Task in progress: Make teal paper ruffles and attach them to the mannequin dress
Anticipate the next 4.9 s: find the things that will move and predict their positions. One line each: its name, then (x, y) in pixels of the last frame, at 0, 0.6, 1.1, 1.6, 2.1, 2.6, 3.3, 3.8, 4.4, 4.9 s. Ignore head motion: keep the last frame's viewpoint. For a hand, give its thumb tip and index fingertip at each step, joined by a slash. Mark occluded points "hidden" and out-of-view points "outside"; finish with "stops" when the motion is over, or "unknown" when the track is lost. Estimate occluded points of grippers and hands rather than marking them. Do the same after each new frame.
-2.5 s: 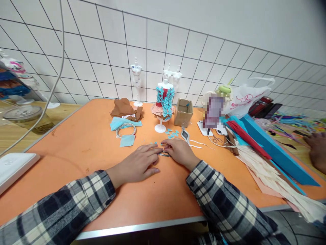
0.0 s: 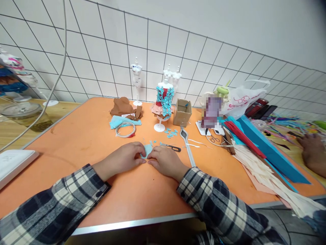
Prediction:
small teal paper piece: (147, 150) (149, 150) (148, 151) (148, 152) (149, 153) (149, 154) (149, 157) (150, 157) (151, 155) (152, 154)
left hand: (145, 160)/(145, 159) (146, 159)/(147, 161) (146, 158)/(147, 160) (144, 158)/(146, 160) (145, 157)/(147, 159) (145, 157)/(148, 159) (145, 157)/(148, 160) (147, 157)/(149, 159) (148, 155)/(150, 158) (147, 154)/(148, 156)
right hand: (148, 162)/(149, 161) (149, 159)/(149, 160) (151, 158)/(151, 160) (151, 158)/(150, 159) (151, 158)/(150, 158) (151, 158)/(151, 158) (151, 157)/(152, 159) (153, 157)/(152, 158) (152, 155)/(152, 155) (171, 143)/(169, 143)

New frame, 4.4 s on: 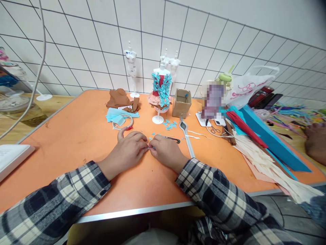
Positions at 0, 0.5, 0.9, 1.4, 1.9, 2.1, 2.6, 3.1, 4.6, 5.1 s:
small teal paper piece: (149, 148) (150, 146) (150, 148) (150, 147) (149, 136) (152, 137) (153, 138) (152, 138) (152, 157) (150, 139)
left hand: (145, 147)/(148, 150) (145, 146)/(146, 148) (143, 148)/(145, 150) (146, 147)/(146, 150) (147, 139)/(147, 141) (148, 142)/(149, 143) (149, 142)/(150, 144) (150, 141)/(149, 144) (147, 154)/(150, 157) (146, 141)/(145, 146)
right hand: (150, 147)/(150, 147) (170, 135)/(168, 135) (169, 135)/(166, 134) (168, 134)/(167, 134) (148, 145)/(152, 141) (148, 143)/(157, 137) (149, 142)/(152, 139) (149, 143)/(153, 139) (154, 148)/(152, 150) (151, 147)/(148, 148)

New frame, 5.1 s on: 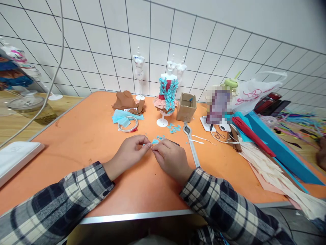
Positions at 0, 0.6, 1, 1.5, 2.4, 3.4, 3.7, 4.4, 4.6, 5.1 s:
small teal paper piece: (155, 142) (156, 161) (155, 159) (152, 137) (158, 144) (158, 145) (158, 145) (148, 132) (149, 132) (153, 141)
left hand: (150, 144)/(149, 149) (148, 154)/(152, 158) (150, 157)/(150, 159) (150, 141)/(148, 145) (156, 148)/(157, 149) (154, 149)/(155, 151) (151, 149)/(152, 150) (147, 137)/(147, 140) (150, 137)/(149, 141) (150, 145)/(152, 147)
right hand: (155, 150)/(152, 151) (154, 156)/(155, 155) (155, 154)/(154, 156) (158, 151)/(154, 151) (155, 146)/(159, 146) (156, 149)/(156, 144) (153, 151)/(158, 140) (135, 183)/(142, 171) (137, 181)/(139, 174) (151, 151)/(152, 151)

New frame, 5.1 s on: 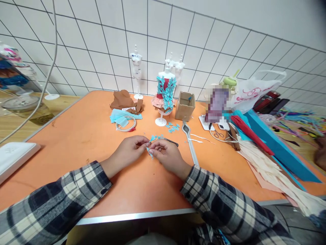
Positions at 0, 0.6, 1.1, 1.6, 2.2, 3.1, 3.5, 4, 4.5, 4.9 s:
small teal paper piece: (152, 140) (153, 144) (155, 145) (153, 146) (154, 150) (153, 147) (154, 144) (155, 147) (152, 142) (153, 148)
left hand: (149, 144)/(151, 147) (148, 147)/(151, 148) (151, 150)/(152, 150) (149, 147)/(150, 149) (149, 150)/(149, 155) (152, 150)/(153, 147) (151, 147)/(152, 148) (151, 147)/(152, 151) (152, 145)/(151, 147) (148, 144)/(149, 145)
right hand: (149, 150)/(151, 150) (153, 149)/(152, 143) (154, 150)/(152, 146) (154, 150)/(152, 146) (156, 151)/(151, 140) (156, 148)/(155, 146) (153, 149)/(154, 143) (154, 149)/(153, 147) (153, 150)/(154, 148) (169, 139)/(167, 135)

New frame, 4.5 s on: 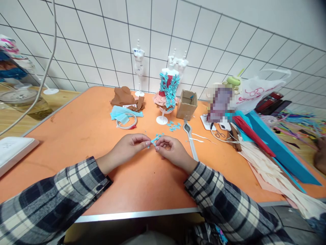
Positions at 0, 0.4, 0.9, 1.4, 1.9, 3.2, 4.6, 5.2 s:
small teal paper piece: (154, 141) (154, 146) (154, 146) (154, 146) (154, 146) (154, 146) (156, 151) (155, 144)
black thread snips: hidden (168, 140) (172, 134) (172, 137) (172, 139) (172, 137) (169, 143) (165, 145)
left hand: (153, 143)/(152, 146) (148, 143)/(150, 144) (146, 145)/(151, 144) (147, 147)/(152, 147) (147, 146)/(153, 148) (147, 146)/(153, 149) (148, 147)/(154, 149) (156, 147)/(154, 148)
right hand: (154, 149)/(154, 147) (169, 138)/(168, 134) (175, 137)/(173, 131) (170, 138)/(170, 133) (167, 140)/(169, 141) (171, 139)/(169, 131) (158, 145)/(159, 151) (156, 149)/(158, 149)

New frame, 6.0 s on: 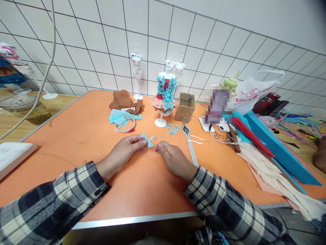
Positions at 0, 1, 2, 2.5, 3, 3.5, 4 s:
small teal paper piece: (147, 140) (151, 144) (153, 152) (153, 154) (153, 150) (148, 141) (150, 144)
black thread snips: (162, 141) (155, 148) (161, 147) (163, 146) (164, 145) (155, 146) (155, 148)
left hand: (148, 142)/(147, 144) (152, 146)/(150, 148) (153, 157)/(149, 159) (155, 156)/(155, 147) (153, 152)/(154, 153) (147, 143)/(147, 148) (148, 145)/(150, 147)
right hand: (158, 146)/(156, 152) (154, 151)/(155, 156) (149, 157)/(152, 150) (154, 152)/(155, 151) (155, 150)/(155, 151) (156, 148)/(154, 154) (152, 152)/(154, 155)

